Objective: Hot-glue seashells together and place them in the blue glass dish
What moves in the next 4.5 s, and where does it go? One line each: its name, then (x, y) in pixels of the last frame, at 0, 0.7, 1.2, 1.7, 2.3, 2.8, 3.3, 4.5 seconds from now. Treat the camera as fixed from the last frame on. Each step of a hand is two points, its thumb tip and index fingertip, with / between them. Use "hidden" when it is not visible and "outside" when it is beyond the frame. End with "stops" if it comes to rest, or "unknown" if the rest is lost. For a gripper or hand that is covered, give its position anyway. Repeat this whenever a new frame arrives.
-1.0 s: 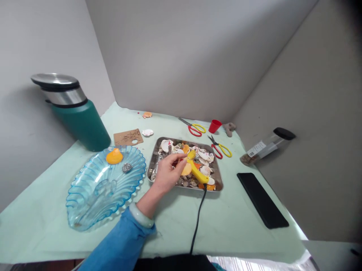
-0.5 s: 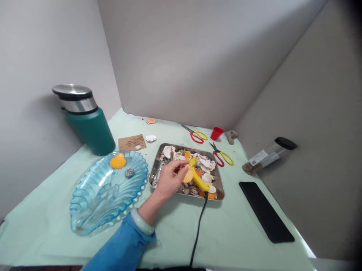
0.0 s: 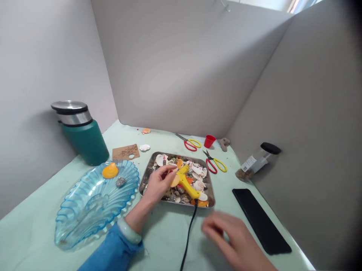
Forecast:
yellow hot glue gun: (184, 181) (184, 181) (183, 179) (197, 158) (196, 167) stops
pale orange seashell: (175, 181) (179, 173) (171, 170) (167, 170) (168, 168) (168, 168) (170, 169) (172, 171)
left hand: (177, 172)/(176, 168) (185, 165)/(180, 164) (174, 160)/(170, 163) (170, 159)/(167, 160) (171, 160)/(167, 159) (170, 160)/(165, 162) (172, 161)/(167, 163) (175, 162)/(169, 164)

